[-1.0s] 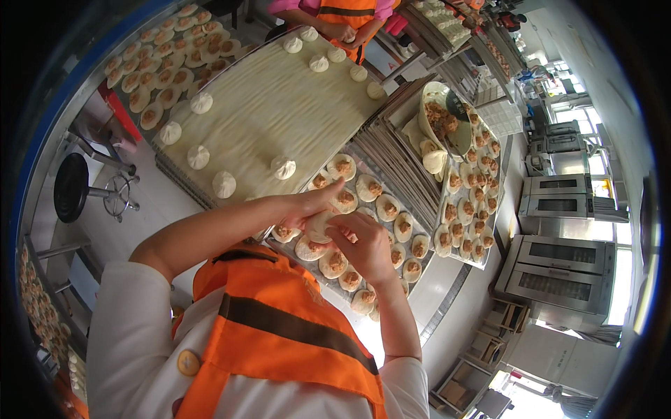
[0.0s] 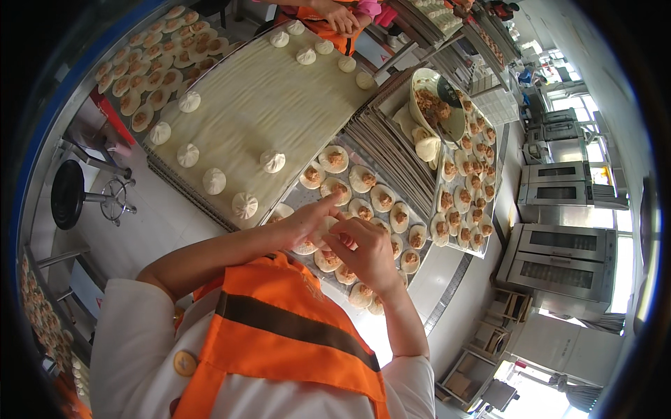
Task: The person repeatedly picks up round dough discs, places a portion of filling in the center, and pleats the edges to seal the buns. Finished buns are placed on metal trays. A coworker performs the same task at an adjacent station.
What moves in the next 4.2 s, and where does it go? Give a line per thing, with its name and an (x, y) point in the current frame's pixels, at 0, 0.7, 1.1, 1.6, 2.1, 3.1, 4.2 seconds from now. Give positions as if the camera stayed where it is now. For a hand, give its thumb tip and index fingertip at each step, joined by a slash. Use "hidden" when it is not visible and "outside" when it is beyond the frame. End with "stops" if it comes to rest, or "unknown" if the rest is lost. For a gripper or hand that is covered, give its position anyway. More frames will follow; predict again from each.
pleated white bun: (325, 230) (343, 233) (332, 237) (273, 192) (244, 143) (244, 135) (244, 135)
dough disc with filling: (280, 217) (280, 217) (280, 217) (280, 217) (280, 217) (265, 221) (302, 228)
left hand: (335, 190)/(344, 224) (342, 191)/(358, 222) (329, 199)/(344, 226) (276, 157)/(294, 184) (234, 114)/(251, 131) (258, 226)/(278, 211) (308, 221)/(316, 210)
right hand: (328, 239)/(335, 228) (349, 242)/(354, 234) (337, 246)/(339, 235) (274, 199)/(274, 193) (244, 139)/(249, 140) (352, 252)/(352, 250) (322, 228)/(322, 220)

